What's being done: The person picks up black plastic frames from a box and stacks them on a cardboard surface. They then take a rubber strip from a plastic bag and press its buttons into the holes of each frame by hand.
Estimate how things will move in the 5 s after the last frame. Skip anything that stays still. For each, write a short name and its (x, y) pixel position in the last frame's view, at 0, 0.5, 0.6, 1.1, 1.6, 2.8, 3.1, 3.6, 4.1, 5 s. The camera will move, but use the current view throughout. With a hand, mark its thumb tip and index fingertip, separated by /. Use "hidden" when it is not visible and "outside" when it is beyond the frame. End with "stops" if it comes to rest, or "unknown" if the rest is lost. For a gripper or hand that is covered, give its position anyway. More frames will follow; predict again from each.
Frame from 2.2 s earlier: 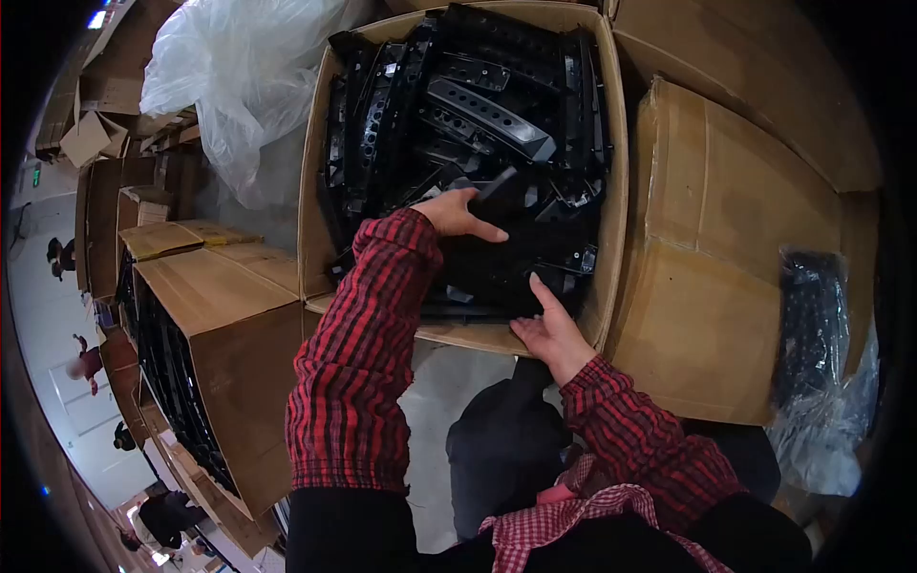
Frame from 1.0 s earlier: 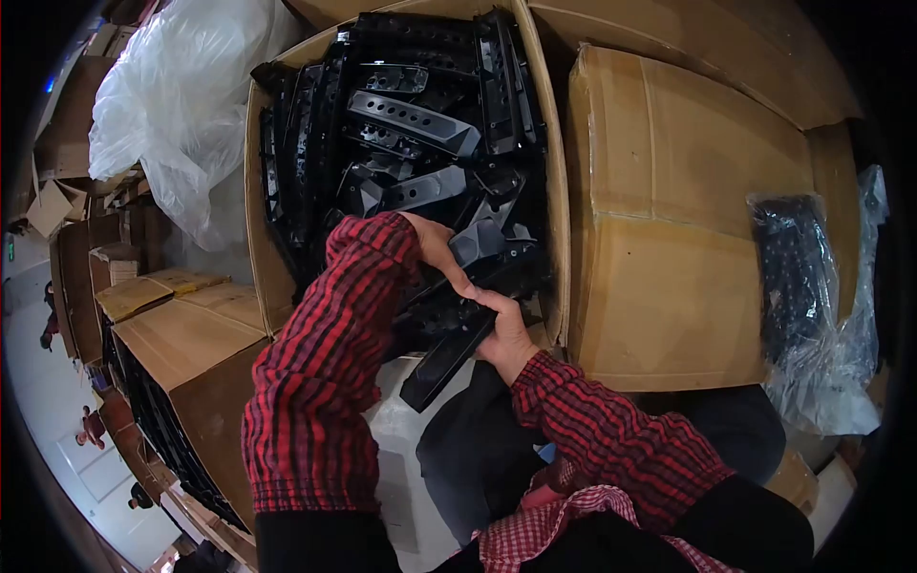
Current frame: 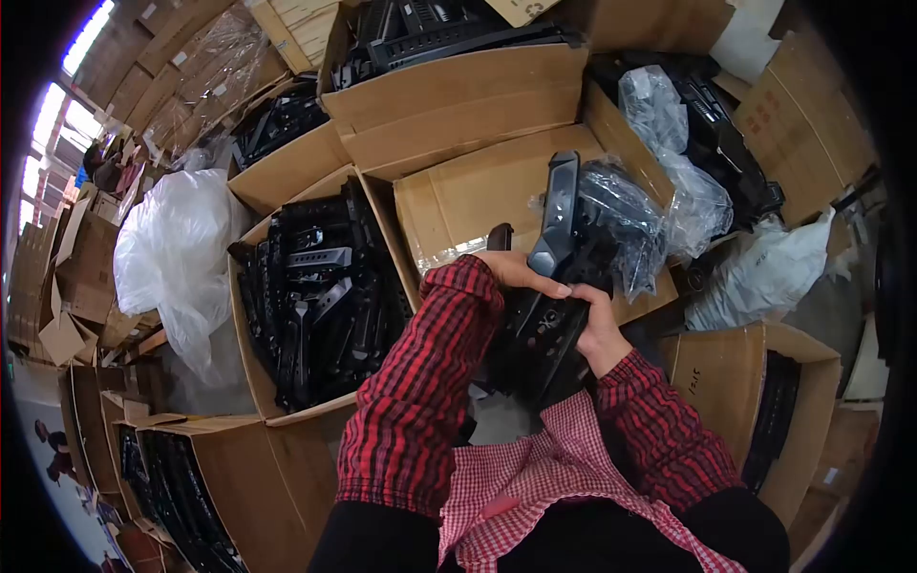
black plastic frame with holes: hidden hidden (555, 290) (567, 233) (439, 168) stops
black plastic frame with holes: hidden hidden hidden hidden hidden (433, 164) (447, 188) (440, 182) stops
black plastic frame with holes: hidden (510, 254) (507, 258) (498, 259) (498, 259) (498, 259) (499, 258) (502, 255) (459, 173) (438, 217)
left hand: (559, 297)/(547, 286) (526, 299)/(499, 263) (522, 295)/(499, 258) (519, 286)/(491, 253) (517, 286)/(490, 253) (521, 293)/(490, 260) (524, 300)/(498, 266) (515, 298)/(489, 258) (503, 289)/(499, 248) (510, 286)/(504, 251)
right hand: (568, 286)/(556, 281) (562, 267)/(568, 272) (555, 269)/(567, 272) (567, 216)/(565, 211) (432, 170)/(425, 166) (430, 168)/(423, 161) (413, 209)/(400, 199) (504, 214)/(505, 217) (517, 141)/(512, 134) (450, 229)/(427, 208)

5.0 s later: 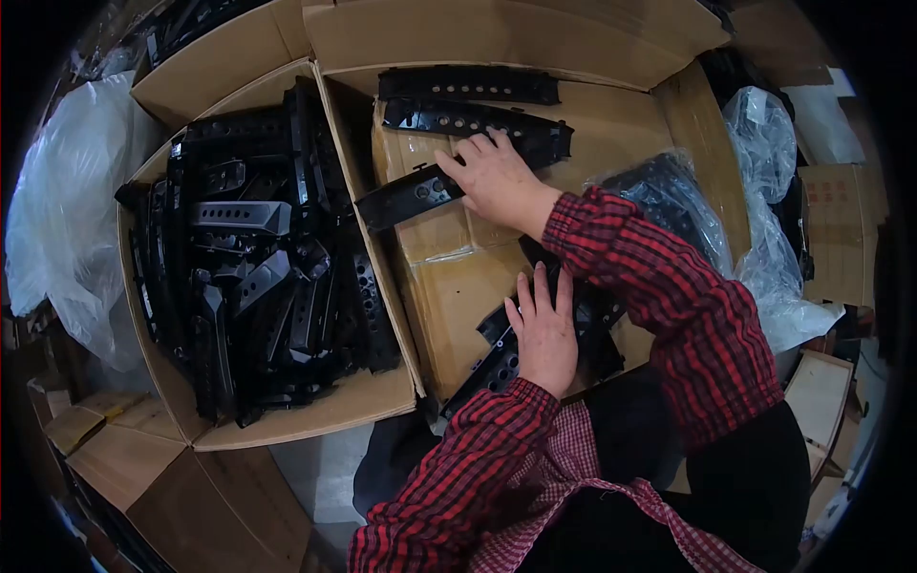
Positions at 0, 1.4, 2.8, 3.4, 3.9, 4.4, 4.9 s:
black plastic frame with holes: (458, 180) (508, 147) stops
black plastic frame with holes: hidden (615, 92) (490, 200) stops
black plastic frame with holes: hidden (579, 268) (579, 268) (594, 306) (504, 289) (505, 279) (505, 279)
black plastic frame with holes: hidden hidden (351, 314) (314, 312) (360, 327) (537, 307) (515, 311)
black plastic frame with holes: hidden hidden (242, 276) (223, 272) (260, 278) (313, 232) (373, 342)
left hand: (556, 319)/(560, 267) (544, 325)/(555, 273) (315, 309)/(259, 257) (294, 315)/(242, 256) (336, 328)/(285, 272) (386, 266)/(350, 249) (315, 263)/(332, 248)
right hand: (470, 201)/(441, 159) (689, 17)/outside (499, 271)/(500, 236) (603, 291)/(624, 270) (497, 272)/(501, 238) (552, 318)/(550, 304) (499, 332)/(488, 341)

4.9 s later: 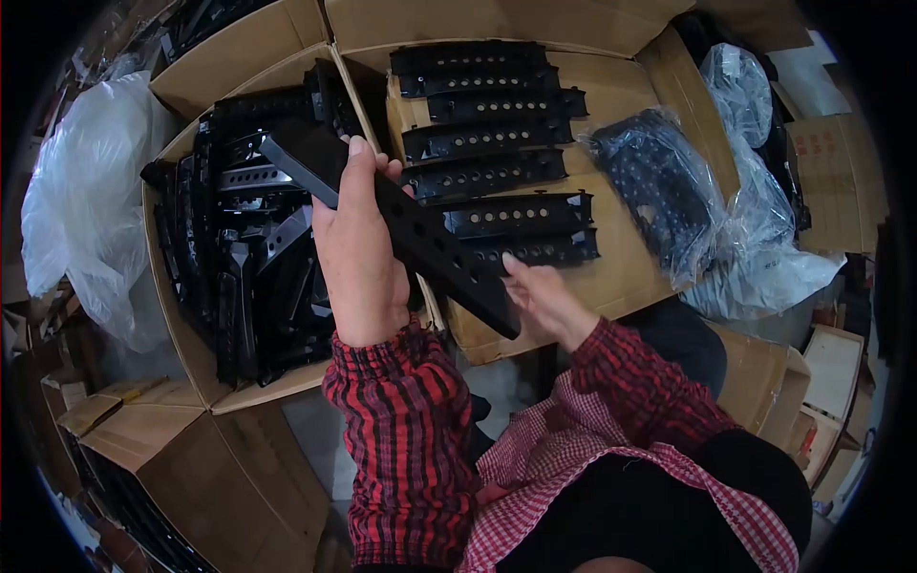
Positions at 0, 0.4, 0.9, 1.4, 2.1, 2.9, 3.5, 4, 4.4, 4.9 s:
black plastic frame with holes: (398, 229) (466, 213) (519, 311) (535, 270) (535, 270) (535, 270) (535, 270) (535, 270) (536, 265) (519, 266)
black plastic frame with holes: hidden hidden (549, 374) (549, 374) (542, 368) (529, 310) (542, 306) (542, 306) (531, 306) (527, 300)
black plastic frame with holes: hidden hidden hidden hidden hidden hidden (286, 235) (286, 235) (289, 228) (256, 227)
clear bag of rubber strips: (658, 189) (658, 189) (658, 189) (658, 189) (658, 189) (658, 189) (663, 167) (660, 187) stops
left hand: (359, 142)/(367, 150) (472, 149)/(461, 124) (622, 314)/(597, 253) (535, 270)/(492, 231) (533, 263)/(496, 229) (481, 294)/(426, 256) (394, 180)/(359, 182) (427, 154)/(376, 155) (314, 254)/(288, 220) (242, 242)/(227, 219)
right hand: (509, 261)/(500, 274) (580, 279)/(547, 216) (552, 311)/(533, 300) (554, 361)/(554, 365) (536, 364)/(549, 357) (541, 304)/(533, 302) (605, 132)/(602, 121) (569, 105)/(577, 101) (567, 307)/(559, 262) (569, 258)/(575, 221)

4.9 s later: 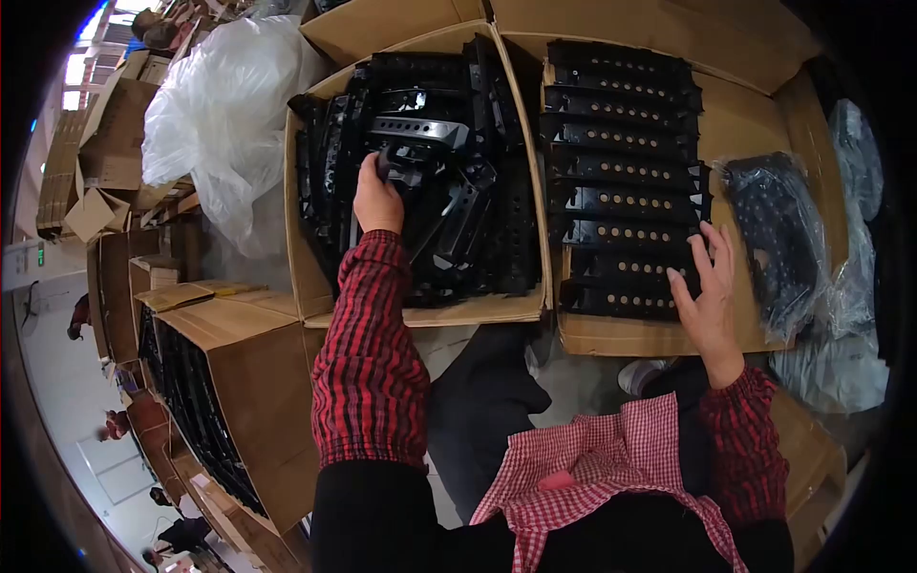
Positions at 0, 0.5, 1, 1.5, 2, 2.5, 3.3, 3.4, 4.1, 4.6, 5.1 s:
black plastic frame with holes: (635, 268) (652, 293) (666, 317) stops
black plastic frame with holes: (633, 299) (646, 326) (656, 348) (680, 349) stops
black plastic frame with holes: (401, 169) (637, 314) (652, 273) (650, 272) (647, 268) (635, 266) stops
clear bag of rubber strips: (775, 241) (775, 241) (775, 241) (775, 241) (775, 241) (775, 241) (775, 241) (777, 223) (776, 197) (779, 214) (778, 214)
bunch of black rubber strips: hidden hidden hidden hidden hidden hidden hidden hidden hidden (799, 273) (844, 290)
left hand: (385, 178)/(375, 156) (577, 293)/(575, 286) (588, 321)/(549, 307) (585, 288)/(541, 259) (604, 236)/(564, 219) (561, 212)/(534, 192) (710, 317)/(704, 291) (704, 314)/(699, 285) (715, 315)/(711, 284) (720, 312)/(717, 281) (769, 351)/(758, 305)
right hand: (680, 273)/(693, 238) (730, 315)/(711, 289) (689, 335)/(709, 320) (689, 327)/(724, 293) (686, 320)/(721, 264) (697, 326)/(720, 272) (786, 281)/(779, 274) (785, 249)/(788, 231) (770, 196)/(780, 147) (808, 265)/(811, 251) (844, 287)/(841, 272)

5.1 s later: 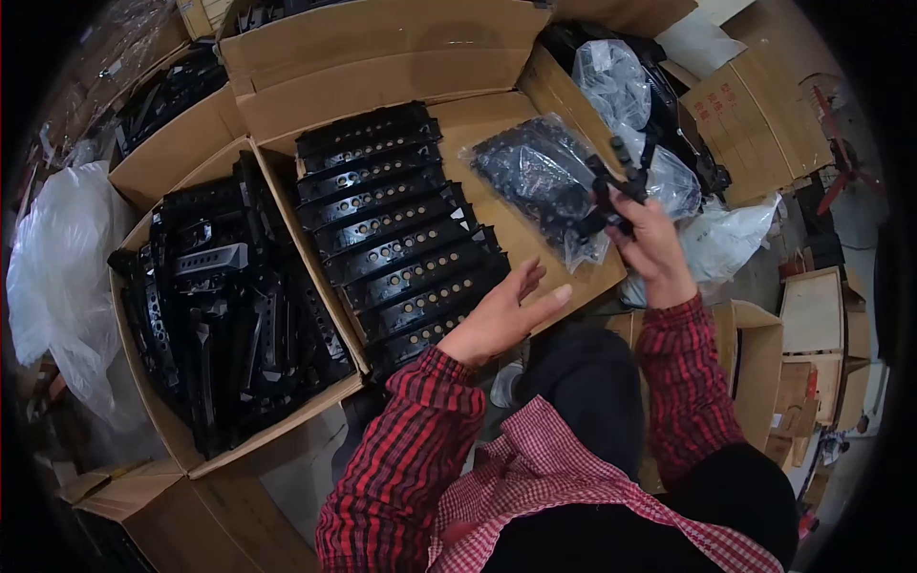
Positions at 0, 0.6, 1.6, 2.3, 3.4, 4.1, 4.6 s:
bunch of black rubber strips: (616, 193) (441, 226) (452, 243) (435, 242) (402, 244) (317, 166) (289, 160)
black rubber button strip: hidden hidden hidden (457, 208) (422, 208) (349, 132) (353, 134)
left hand: (561, 290)/(538, 264) (371, 209)/(415, 193) (427, 209)/(444, 210) (423, 214)/(432, 210) (390, 200)/(405, 193) (330, 130)/(337, 131) (290, 135)/(296, 138)
right hand: (614, 191)/(605, 183) (448, 220)/(433, 207) (472, 200)/(456, 197) (471, 199)/(452, 198) (446, 205)/(430, 212) (381, 123)/(376, 118) (377, 123)/(377, 125)

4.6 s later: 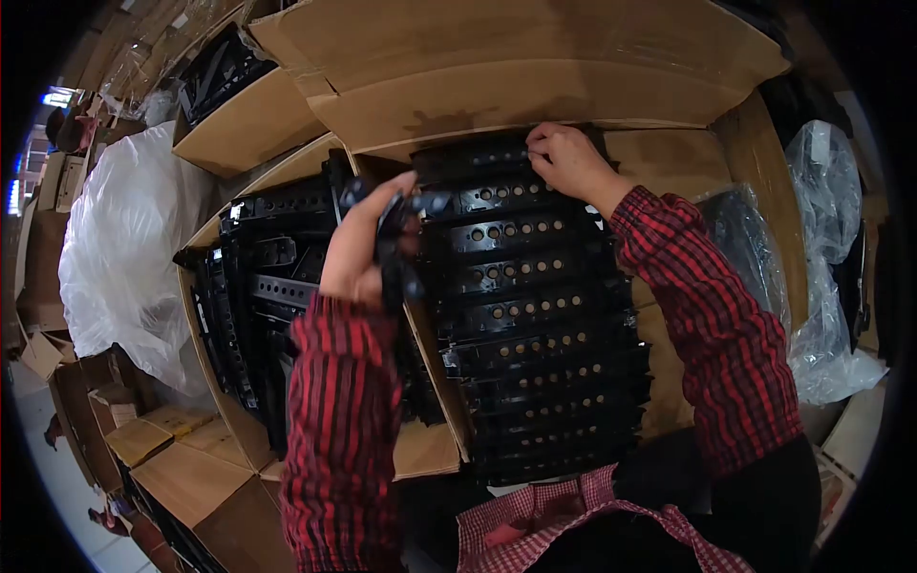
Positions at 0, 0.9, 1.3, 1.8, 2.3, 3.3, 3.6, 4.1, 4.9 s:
bunch of black rubber strips: (398, 229) (481, 389) (487, 381) (484, 390) (507, 427) (486, 423) (485, 409) (490, 364) (467, 248)
black rubber button strip: hidden hidden hidden (514, 378) (551, 401) (580, 373) (576, 365) (568, 328) (519, 189)
left hand: (400, 184)/(410, 190) (481, 342)/(489, 341) (484, 338)/(489, 339) (466, 343)/(483, 353) (502, 365)/(530, 367) (493, 373)/(526, 345) (485, 345)/(523, 338) (514, 321)/(515, 310) (478, 179)/(461, 167)
right hand: (536, 154)/(534, 153) (484, 185)/(482, 161) (476, 194)/(469, 162) (546, 384)/(533, 330) (587, 392)/(575, 381) (640, 348)/(627, 366) (642, 343)/(631, 361) (624, 323)/(598, 317) (556, 187)/(556, 177)

